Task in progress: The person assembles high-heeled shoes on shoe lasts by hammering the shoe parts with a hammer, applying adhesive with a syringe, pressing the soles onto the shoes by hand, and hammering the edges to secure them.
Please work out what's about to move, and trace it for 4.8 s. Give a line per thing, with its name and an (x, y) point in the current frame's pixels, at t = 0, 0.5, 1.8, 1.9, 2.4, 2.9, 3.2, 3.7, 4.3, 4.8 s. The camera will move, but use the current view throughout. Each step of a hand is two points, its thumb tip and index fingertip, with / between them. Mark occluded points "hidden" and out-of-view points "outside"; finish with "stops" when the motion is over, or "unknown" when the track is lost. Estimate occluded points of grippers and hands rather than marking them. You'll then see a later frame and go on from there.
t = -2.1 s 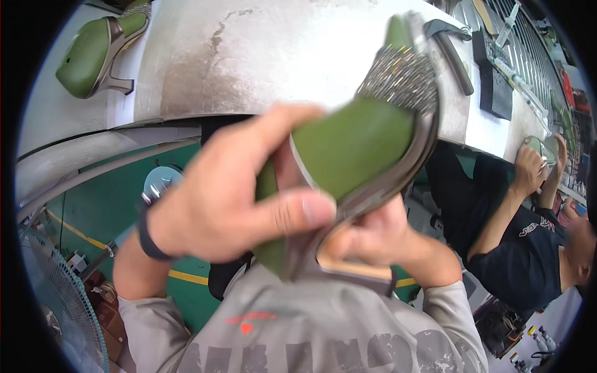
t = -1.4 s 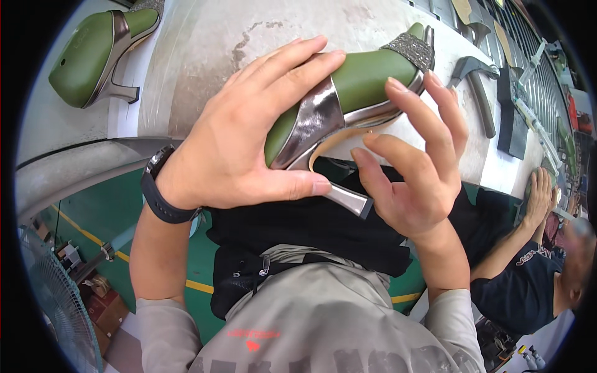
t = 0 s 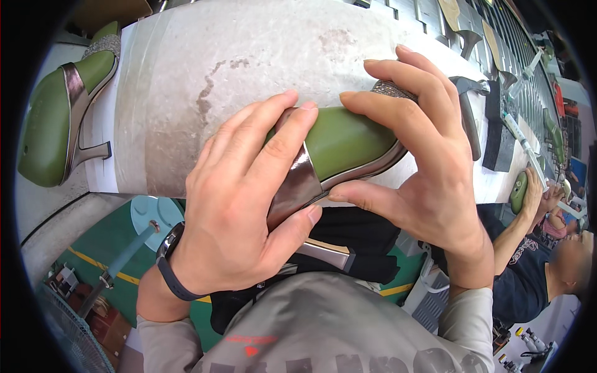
green high-heeled shoe on last: (326, 159) (321, 162) (341, 161) (345, 159) (339, 165) (340, 167) (327, 166) (340, 159) (320, 162) (316, 164)
dark shoemaker's hammer: (468, 104) (468, 104) (489, 160) (492, 138) (488, 174) (405, 266) (413, 269) (354, 283) (445, 253) (441, 253)
left hand: (295, 202)/(307, 104) (296, 203)/(301, 107) (344, 198)/(390, 72) (347, 198)/(391, 71) (343, 194)/(391, 69) (342, 189)/(372, 63) (337, 166)/(336, 109) (340, 176)/(337, 110) (334, 156)/(330, 102) (331, 157)/(327, 101)
right hand: (349, 184)/(360, 99) (429, 107)/(461, 62) (445, 156)/(442, 123) (450, 133)/(439, 107) (441, 171)/(437, 134) (368, 236)/(392, 207) (375, 230)/(402, 202) (318, 273)/(332, 240) (403, 259)/(438, 213) (390, 223)/(424, 191)

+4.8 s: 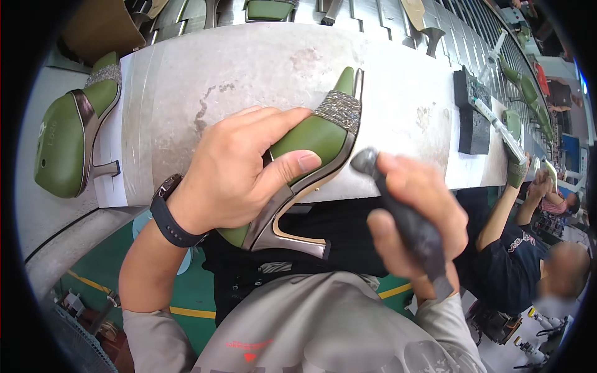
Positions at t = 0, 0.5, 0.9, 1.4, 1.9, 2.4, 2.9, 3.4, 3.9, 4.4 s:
green high-heeled shoe on last: (298, 163) (319, 152) (293, 158) (283, 169) (286, 162) (314, 139) (363, 95) (371, 214) (261, 179) (246, 153)
dark shoemaker's hammer: (410, 224) (340, 263) (354, 247) (386, 267) (427, 217) (433, 123) (419, 102) (524, 319) (415, 270) (417, 198)
left hand: (309, 156)/(303, 111) (321, 165)/(313, 115) (311, 146)/(305, 109) (309, 135)/(301, 107) (314, 131)/(303, 93) (334, 157)/(318, 86) (414, 184)/outside (410, 216)/(485, 126) (326, 236)/(303, 223) (314, 200)/(278, 180)
right hand: (365, 206)/(386, 172) (310, 251)/(317, 226) (322, 245)/(326, 205) (334, 246)/(345, 218) (388, 201)/(407, 169) (390, 110)/(389, 88) (396, 74)/(388, 68) (476, 349)/(517, 288) (363, 277)/(367, 251) (380, 212)/(371, 175)

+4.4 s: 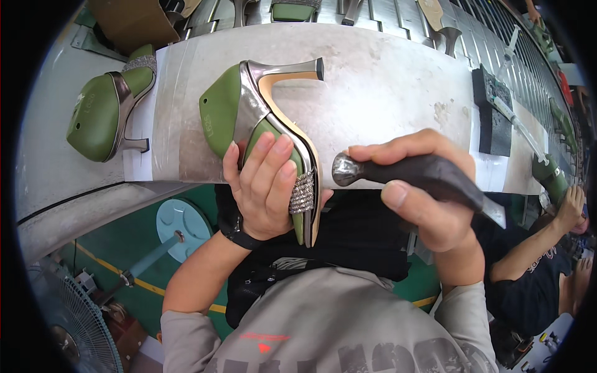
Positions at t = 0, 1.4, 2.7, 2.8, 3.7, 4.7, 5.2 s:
dark shoemaker's hammer: (422, 177) (457, 236) (423, 206) (423, 235) (411, 158) (387, 261) (389, 186)
left hand: (327, 187)/(289, 158) (332, 199)/(297, 163) (313, 179)/(317, 167) (313, 179)/(313, 161) (320, 191)/(301, 163) (325, 192)/(300, 157) (300, 179)/(297, 168)
right hand: (384, 190)/(375, 153) (417, 182)/(438, 125) (359, 221)/(385, 207) (368, 225)/(401, 211) (359, 183)/(349, 147) (340, 267)/(336, 224) (375, 196)/(361, 169)

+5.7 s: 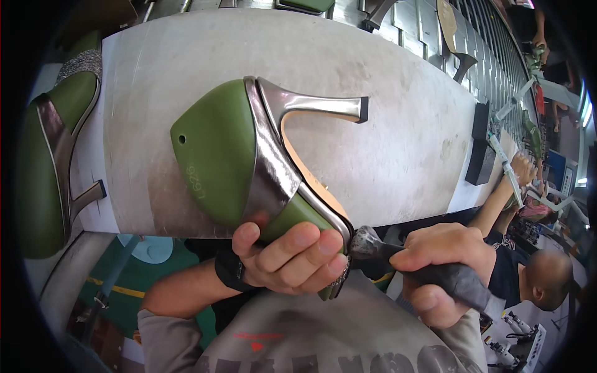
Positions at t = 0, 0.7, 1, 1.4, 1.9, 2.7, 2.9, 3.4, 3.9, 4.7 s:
green high-heeled shoe on last: (266, 182) (263, 181) (284, 194) (271, 190) (284, 198) (282, 202) (282, 206) (275, 204) (282, 196) (311, 284)
dark shoemaker's hammer: (434, 272) (415, 153) (408, 137) (396, 152) (395, 121) (491, 142) (398, 131) (424, 121) (428, 160) (460, 143)
left hand: (327, 251)/(342, 247) (302, 254)/(329, 249) (242, 149)/(256, 84) (244, 155)/(264, 96) (253, 147)/(270, 93) (255, 147)/(267, 94) (263, 146)/(273, 100) (255, 148)/(266, 100) (243, 126)/(233, 72) (305, 310)/(329, 254)
right hand: (400, 298)/(399, 255) (490, 155)/(398, 107) (459, 88)/(412, 97) (450, 103)/(414, 105) (442, 57)/(401, 78) (538, 130)/(502, 97) (448, 86)/(406, 96) (502, 103)/(457, 82) (451, 161)/(450, 154) (352, 301)/(367, 272)

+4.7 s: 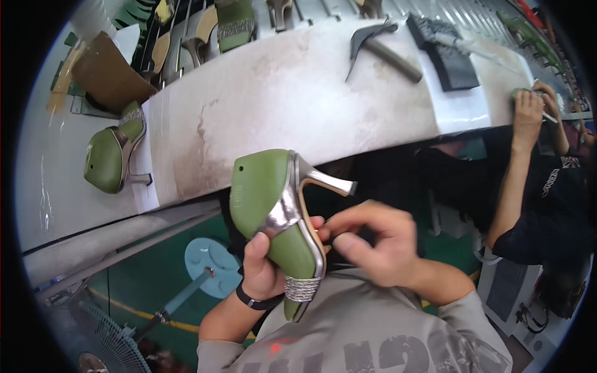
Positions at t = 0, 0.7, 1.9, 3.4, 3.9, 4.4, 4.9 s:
green high-heeled shoe on last: (280, 224) (317, 240) (382, 233) (313, 211) (283, 192) stops
clear adhesive syringe: (452, 42) (452, 42) (452, 42) (452, 42) (389, 182) (344, 231) (345, 230)
left hand: (258, 234)/(311, 205) (301, 262)/(331, 230) (381, 228)/(387, 235) (288, 222)/(336, 207) (268, 203)/(311, 176) (271, 205)/(306, 173) (270, 204)/(304, 171)
right hand: (338, 247)/(333, 202) (347, 246)/(329, 174) (407, 237)/(401, 192) (439, 131)/(433, 110) (396, 298)/(392, 175) (355, 332)/(341, 244) (363, 329)/(346, 242)

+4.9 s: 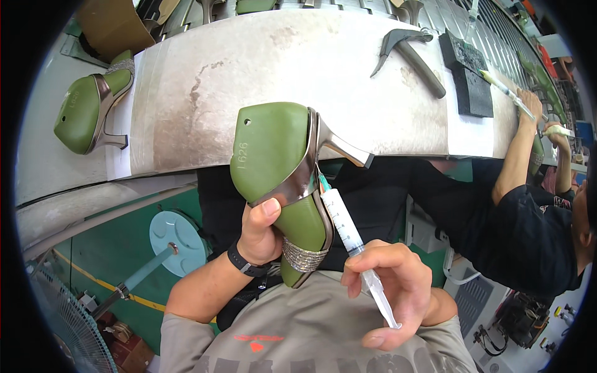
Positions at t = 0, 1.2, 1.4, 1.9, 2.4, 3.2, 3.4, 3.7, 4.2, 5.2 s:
green high-heeled shoe on last: (285, 186) (282, 182) (282, 185) (290, 213) (288, 212) (122, 84) stops
green high-heeled shoe on last: (91, 107) (91, 107) (91, 107) (91, 107) (91, 107) (91, 107) (79, 129) (79, 99) (248, 118) (280, 106)
dark shoemaker's hammer: (409, 54) (409, 54) (409, 54) (409, 54) (409, 54) (409, 54) (409, 54) (409, 54) (409, 54) (405, 159)
clear adhesive syringe: (353, 241) (511, 112) (486, 79) stops
left hand: (267, 195)/(304, 162) (253, 191)/(302, 169) (252, 188)/(299, 163) (258, 216)/(319, 210) (261, 208)/(318, 204) (131, 92)/(105, 79) (81, 123)/(69, 122) (68, 118)/(67, 109) (179, 157)/(237, 129) (286, 93)/(279, 69)
right hand: (354, 345)/(351, 254) (531, 139)/(505, 97) (504, 71)/(478, 64) (327, 206)/(317, 184) (319, 210)/(307, 185) (377, 76)/(392, 64) (366, 76)/(381, 63) (392, 78)/(402, 71) (388, 77)/(398, 65) (375, 141)/(378, 108)

